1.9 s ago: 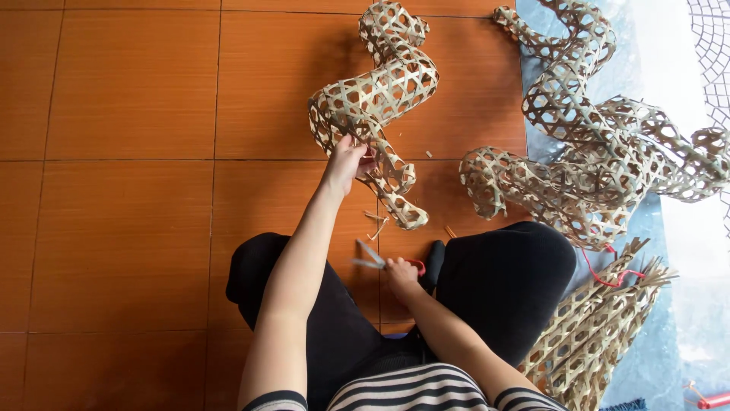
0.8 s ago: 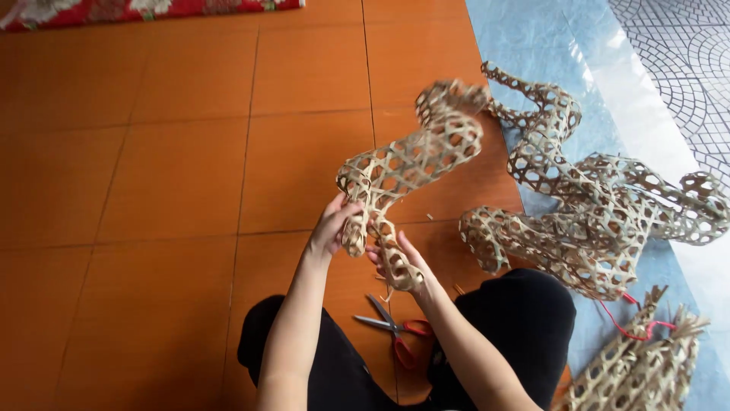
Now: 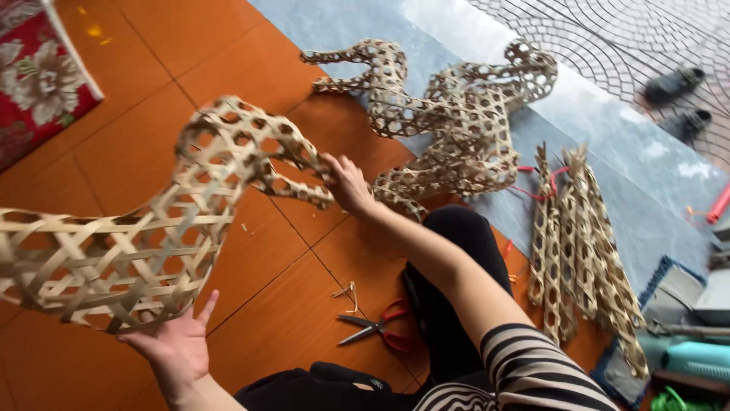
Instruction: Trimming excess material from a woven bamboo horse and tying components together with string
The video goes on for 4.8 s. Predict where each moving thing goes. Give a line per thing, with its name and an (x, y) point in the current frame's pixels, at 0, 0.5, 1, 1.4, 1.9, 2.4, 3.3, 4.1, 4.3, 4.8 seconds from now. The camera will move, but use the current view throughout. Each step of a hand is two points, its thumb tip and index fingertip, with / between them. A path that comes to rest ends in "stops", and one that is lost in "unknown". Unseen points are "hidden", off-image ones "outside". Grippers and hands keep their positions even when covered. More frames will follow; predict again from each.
woven bamboo horse: (182, 234) (206, 191) (192, 229) (188, 251) (193, 249) (166, 259) (193, 244) (223, 212) (241, 200) (236, 205)
narrow woven bamboo leg piece: hidden hidden hidden hidden (570, 247) (310, 154) (324, 311) (283, 254) (385, 257) (353, 271)
left hand: (122, 339)/(137, 281) (183, 308)/(179, 285) (144, 320)/(143, 292) (162, 313)/(160, 304) (182, 306)/(141, 306) (201, 291)/(177, 293) (227, 281)/(181, 285) (263, 280)/(229, 271) (272, 273)/(218, 268) (268, 265)/(217, 266)
right hand: (325, 181)/(320, 154) (344, 151)/(343, 128) (507, 253)/(511, 249) (489, 303)/(507, 304) (561, 281)/(580, 282) (387, 212)/(389, 196) (268, 292)/(259, 281) (281, 264)/(292, 260) (285, 242)/(290, 241) (298, 254)/(297, 239)

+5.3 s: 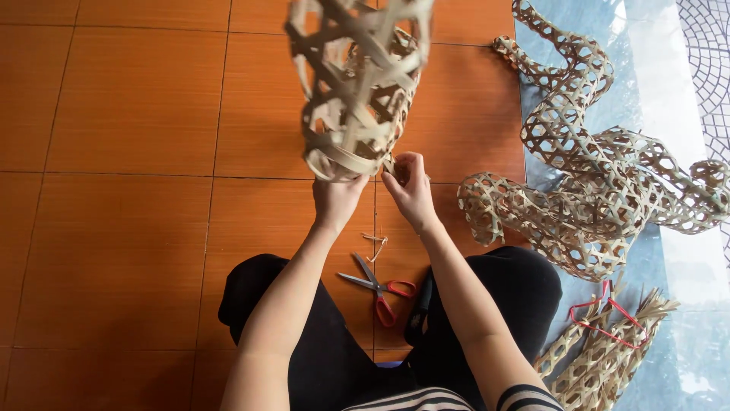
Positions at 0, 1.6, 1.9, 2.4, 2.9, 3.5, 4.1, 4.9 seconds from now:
woven bamboo horse: (365, 91) (346, 153) (341, 146) (341, 131) (353, 178) (338, 186) (354, 191) (384, 196)
narrow woven bamboo leg piece: (390, 168) (380, 207) (382, 213) (377, 200) (379, 277) (373, 286) (375, 280) (380, 308)
left hand: (368, 175)/(339, 148) (371, 173)/(325, 152) (362, 173)/(314, 151) (346, 178)/(312, 150) (323, 211)/(316, 210) (336, 207)/(335, 226) (348, 217)/(338, 228) (408, 227)/(407, 234)
right hand: (384, 174)/(398, 160) (372, 179)/(375, 162) (370, 176)/(370, 162) (347, 207)/(364, 189) (343, 223)/(349, 220) (345, 229)/(347, 229) (442, 265)/(447, 264) (408, 246)/(410, 216)

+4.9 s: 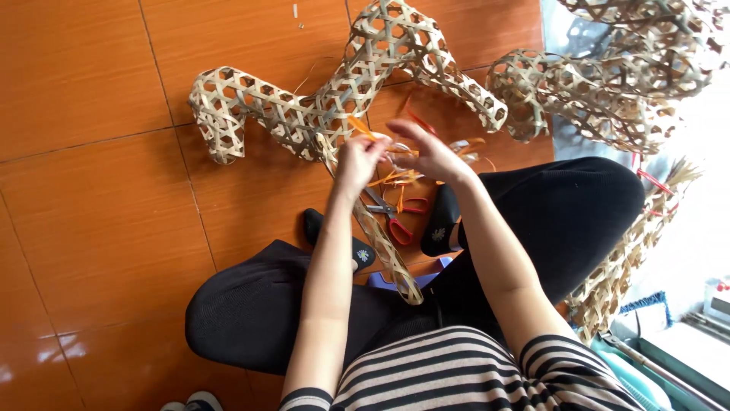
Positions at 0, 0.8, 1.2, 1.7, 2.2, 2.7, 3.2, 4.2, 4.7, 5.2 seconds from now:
tangle of orange, yellow and white strings: (408, 154) (530, 91) (438, 138) (461, 136) (493, 144) (529, 158) (478, 144) (446, 182) stops
white plastic string: hidden hidden hidden hidden (361, 150) (427, 162) (394, 163) (459, 118) (399, 195) (388, 195)
left hand: (389, 140)/(390, 148) (375, 134)/(372, 120) (444, 166)/(432, 157) (406, 167)/(400, 157) (288, 142)/(290, 129) (253, 151)/(247, 134) (337, 136)/(340, 117) (262, 157)/(237, 134) (396, 201)/(388, 176) (335, 158)/(338, 160)
right hand: (393, 162)/(390, 122) (516, 122)/(515, 122) (443, 159)/(441, 143) (519, 114)/(526, 94) (648, 105)/(645, 101) outside (630, 140)/(640, 118) (475, 119)/(465, 151) (407, 170)/(395, 174) (416, 197)/(415, 196)

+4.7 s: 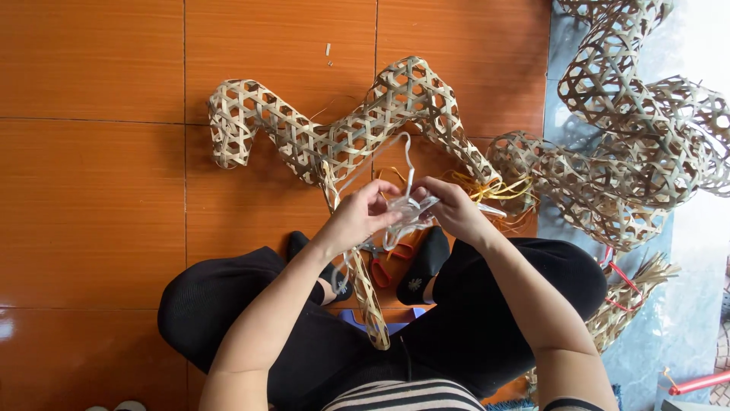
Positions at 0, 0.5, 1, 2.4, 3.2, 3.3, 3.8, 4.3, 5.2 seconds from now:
white plastic string: (407, 211) (399, 209) (416, 183) (426, 206) (433, 208) (442, 197) (471, 211) (368, 207) (428, 204)
left hand: (404, 216)/(400, 192) (356, 164)/(357, 167) (286, 147)/(286, 145) (399, 218)/(413, 220) (375, 202)/(389, 205) (332, 195)/(346, 191) (145, 158)/(155, 151) (242, 133)/(254, 125) (422, 225)/(423, 212)
right hand: (418, 189)/(406, 192) (425, 214)/(423, 214) (514, 181)/(510, 164) (486, 116)/(479, 144) (506, 140)/(524, 119) (554, 132)/(570, 127) (645, 149)/(619, 155) (443, 223)/(439, 189) (454, 157)/(420, 148)

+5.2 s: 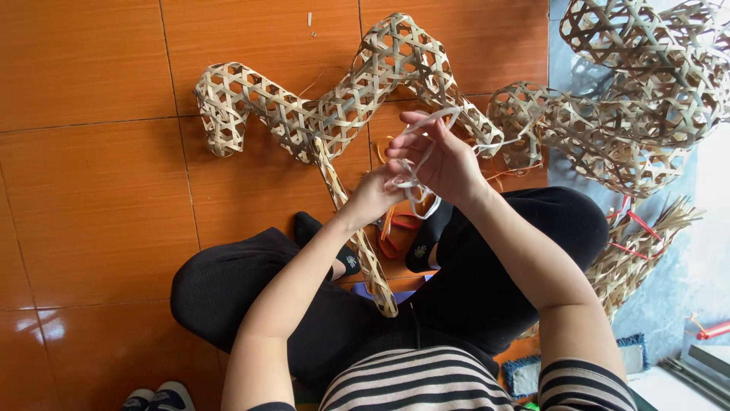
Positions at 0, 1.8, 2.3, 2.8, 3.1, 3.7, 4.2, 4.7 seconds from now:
white plastic string: (420, 171) (353, 206) (377, 226) (375, 129) (394, 128) (372, 153) (371, 168) (363, 163)
right hand: (442, 118)/(406, 112) (652, 334)/(659, 359) (566, 172)/(570, 128) (502, 129)/(506, 136) (578, 118)/(590, 107) (378, 163)/(375, 176) (356, 182)/(352, 142) (372, 161)/(372, 158)

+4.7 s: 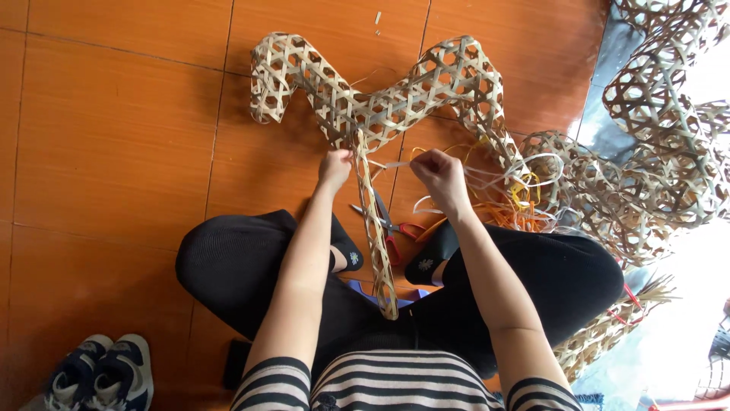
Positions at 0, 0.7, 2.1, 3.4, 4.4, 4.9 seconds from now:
white plastic string: (394, 166) (394, 161) (379, 175) (385, 164) (390, 174) (393, 179)
left hand: (353, 161)/(357, 153) (370, 165)/(375, 166) (356, 171)/(359, 174) (385, 151)/(383, 154) (376, 156)/(380, 158) (380, 161)/(379, 158)
right hand: (411, 168)/(411, 164) (398, 151)/(399, 151) (392, 169)/(385, 168) (377, 140)/(376, 151) (386, 157)/(377, 146) (383, 158)/(384, 156)

